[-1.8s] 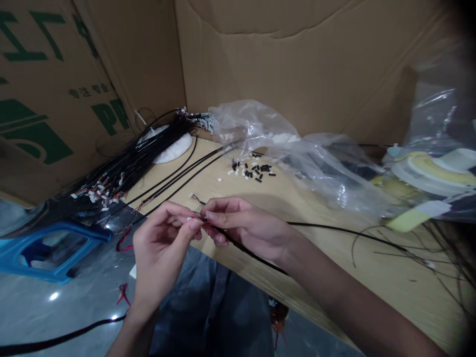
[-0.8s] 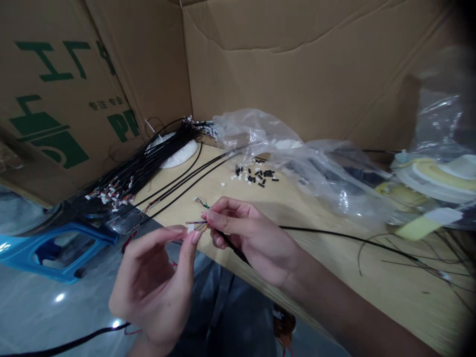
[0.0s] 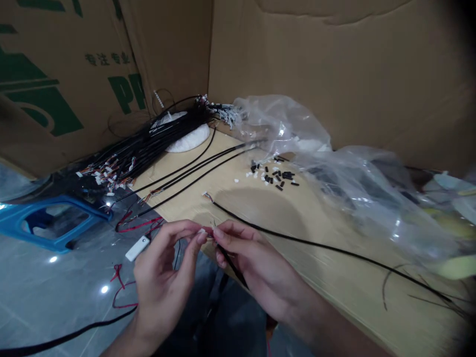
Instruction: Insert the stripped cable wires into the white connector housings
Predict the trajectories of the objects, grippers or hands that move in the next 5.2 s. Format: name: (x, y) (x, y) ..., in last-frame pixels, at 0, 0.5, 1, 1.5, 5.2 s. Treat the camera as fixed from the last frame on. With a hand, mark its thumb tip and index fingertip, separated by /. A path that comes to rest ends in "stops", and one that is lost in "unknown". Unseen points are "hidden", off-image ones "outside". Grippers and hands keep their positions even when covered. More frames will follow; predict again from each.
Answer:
black cable with colored wires: (231, 264) (222, 237) (229, 236) (232, 236) hidden
white connector housing: (202, 232) (204, 219) (208, 218) (209, 217) (212, 244)
left hand: (202, 234)/(202, 228) (205, 218)/(206, 212) (211, 214)/(210, 212) (211, 213)/(210, 213) (215, 232)/(214, 241)
right hand: (210, 231)/(215, 235) (211, 214)/(216, 225) (211, 212)/(216, 225) (214, 215)/(221, 226) unknown

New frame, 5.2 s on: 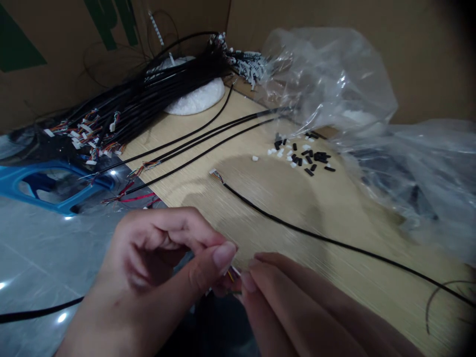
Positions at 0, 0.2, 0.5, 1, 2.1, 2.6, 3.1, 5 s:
black cable with colored wires: hidden hidden hidden (236, 272) (248, 258) (258, 264) (262, 266) hidden
white connector housing: (230, 266) (232, 270) (237, 266) (229, 254) (235, 243) (245, 246) (248, 249) hidden
left hand: (234, 241)/(235, 264) (238, 247)/(234, 274) (239, 250)/(232, 253) (234, 239)/(238, 242) (236, 229)/(236, 229) (248, 233)/(241, 232) (250, 234)/(247, 234) unknown

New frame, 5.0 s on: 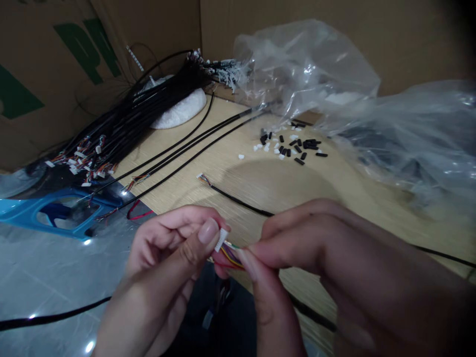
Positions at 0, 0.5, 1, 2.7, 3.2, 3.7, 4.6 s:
black cable with colored wires: hidden hidden (231, 258) hidden hidden (203, 208) hidden
white connector housing: hidden (220, 240) (221, 245) (191, 200) (195, 203) (196, 202) (193, 195)

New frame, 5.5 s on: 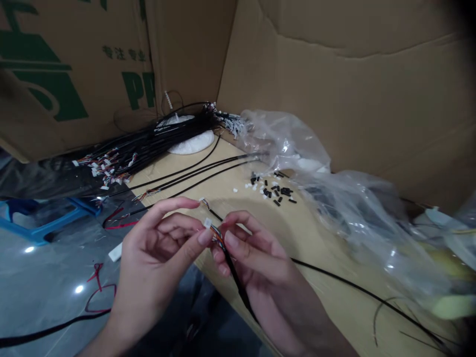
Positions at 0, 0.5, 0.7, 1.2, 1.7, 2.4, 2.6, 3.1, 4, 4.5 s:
black cable with colored wires: (232, 268) (245, 312) (252, 326) (222, 289) (215, 302) (204, 286) (198, 265) (203, 240) (206, 233) hidden
white connector housing: (207, 224) (207, 238) (207, 246) (192, 278) (190, 289) (186, 266) (189, 251) (195, 231) (200, 230) (199, 224)
left hand: (212, 229)/(197, 204) (222, 246)/(206, 208) (216, 247)/(210, 223) (218, 282)/(208, 259) (203, 299)/(199, 275) (193, 269)/(188, 249) (192, 249)/(190, 240) (200, 227)/(201, 223) (200, 201)/(206, 206) (204, 218)/(204, 217)
right hand: (219, 230)/(227, 225) (217, 259)/(228, 260) (215, 266)/(229, 275) (225, 291)/(235, 315) (215, 298)/(224, 325) (196, 303)/(207, 312) (192, 282)/(197, 288) (202, 241)/(206, 248) (204, 243)/(204, 238) unknown

